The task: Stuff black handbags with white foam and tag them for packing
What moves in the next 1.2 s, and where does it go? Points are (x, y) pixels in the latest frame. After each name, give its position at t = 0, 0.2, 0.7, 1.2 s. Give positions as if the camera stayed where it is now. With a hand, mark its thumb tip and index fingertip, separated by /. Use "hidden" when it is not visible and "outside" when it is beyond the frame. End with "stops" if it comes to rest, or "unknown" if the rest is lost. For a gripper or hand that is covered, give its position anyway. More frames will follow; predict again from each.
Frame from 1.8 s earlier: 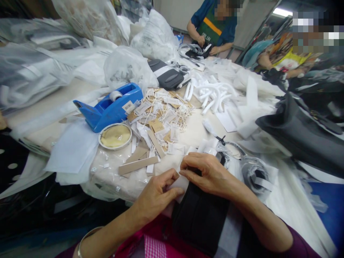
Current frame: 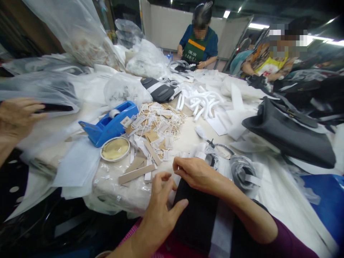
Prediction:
left hand: (185, 197)/(180, 193) (194, 186)/(188, 175) (191, 180)/(184, 163) (192, 176)/(184, 162)
right hand: (178, 172)/(177, 172) (188, 165)/(179, 162) (215, 144)/(205, 137) (282, 216)/(269, 201)

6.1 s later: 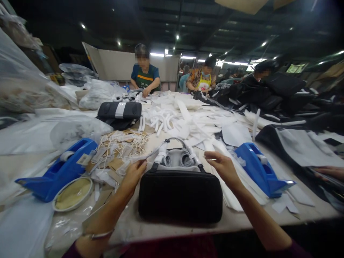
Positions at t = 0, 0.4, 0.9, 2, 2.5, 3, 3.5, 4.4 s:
left hand: (151, 161)/(151, 159) (156, 182)/(147, 170) (158, 185)/(153, 178) (159, 178)/(151, 166) (159, 179)/(150, 166) (159, 182)/(152, 167) (148, 203)/(146, 187) (151, 209)/(154, 191)
right hand: (206, 160)/(203, 154) (178, 168)/(169, 168) (175, 168)/(167, 174) (203, 169)/(203, 165) (211, 169)/(211, 170) (189, 171)/(186, 163) (162, 187)/(159, 175) (157, 191)/(160, 181)

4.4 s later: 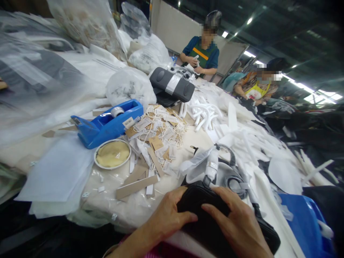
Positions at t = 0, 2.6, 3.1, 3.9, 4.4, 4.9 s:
black handbag with wrapped handles: (223, 215) (294, 237) (262, 223) (253, 224) (258, 229) (256, 231)
right hand: (205, 203)/(207, 192) (306, 256)/(289, 237) (271, 228)/(269, 218) (255, 210)/(249, 207) (257, 204)/(255, 203) (251, 215)/(249, 211)

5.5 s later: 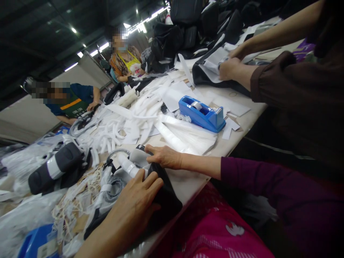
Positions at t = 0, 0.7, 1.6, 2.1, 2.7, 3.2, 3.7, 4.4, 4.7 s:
black handbag with wrapped handles: (134, 204) (135, 201) (128, 206) (129, 212) (126, 218) (133, 211) (136, 209) (137, 207) (138, 206)
left hand: (152, 201)/(163, 191) (151, 193)/(157, 195) (151, 196)/(163, 183) (84, 228)/(98, 213) (100, 226)/(103, 220) (107, 213)/(111, 208) (111, 210)/(113, 208) (128, 211)/(133, 190) (130, 208)/(133, 190)
right hand: (154, 161)/(152, 164) (159, 162)/(152, 159) (156, 163)/(151, 169) (147, 195)/(146, 169) (140, 191)/(150, 189) (146, 184)/(153, 180) (147, 182)/(153, 175) (143, 178)/(148, 166) (136, 168)/(140, 162)

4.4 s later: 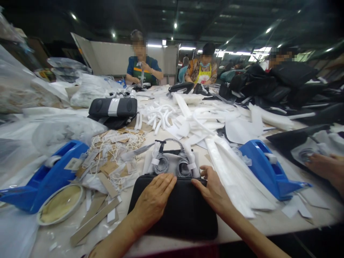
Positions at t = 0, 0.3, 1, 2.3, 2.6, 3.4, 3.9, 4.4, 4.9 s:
black handbag with wrapped handles: (174, 199) (173, 198) (172, 184) (171, 201) (172, 201) (175, 202) (174, 190) (174, 201) (173, 200)
white foam tube: hidden hidden hidden (230, 167) (221, 176) (224, 190) (215, 187) (196, 177) hidden
left hand: (162, 194)/(178, 180) (164, 193)/(177, 180) (171, 197)/(177, 177) (174, 195)/(178, 182) (174, 196)/(178, 183) (174, 200)/(179, 184) (172, 206)/(177, 187) (174, 202)/(180, 186) (175, 198)/(179, 186)
right hand: (193, 178)/(199, 170) (188, 164)/(191, 160) (184, 181)/(174, 172) (253, 168)/(257, 168) (237, 178)/(240, 184) (206, 188)/(205, 188) (221, 189)/(214, 188) (201, 184)/(200, 186) (202, 182)/(199, 175)

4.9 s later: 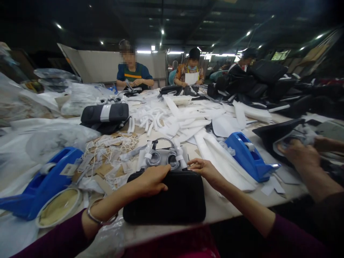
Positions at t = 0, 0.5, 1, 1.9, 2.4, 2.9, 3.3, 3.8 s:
black handbag with wrapped handles: (164, 191) (166, 194) (166, 191) (167, 182) (166, 182) (167, 182) (166, 179) (166, 179)
long flat white foam strip: hidden hidden hidden hidden hidden hidden (219, 161) (224, 156)
left hand: (166, 189)/(169, 178) (168, 189)/(170, 174) (167, 176)/(166, 176) (159, 151)/(164, 145) (161, 144)/(165, 145) (162, 142)/(166, 142) stops
right hand: (189, 172)/(188, 167) (187, 180)/(188, 171) (182, 174)/(187, 167) (169, 174)/(162, 168) (164, 168)/(156, 171) (201, 157)/(197, 162) (211, 164)/(216, 160) (218, 155)/(216, 155)

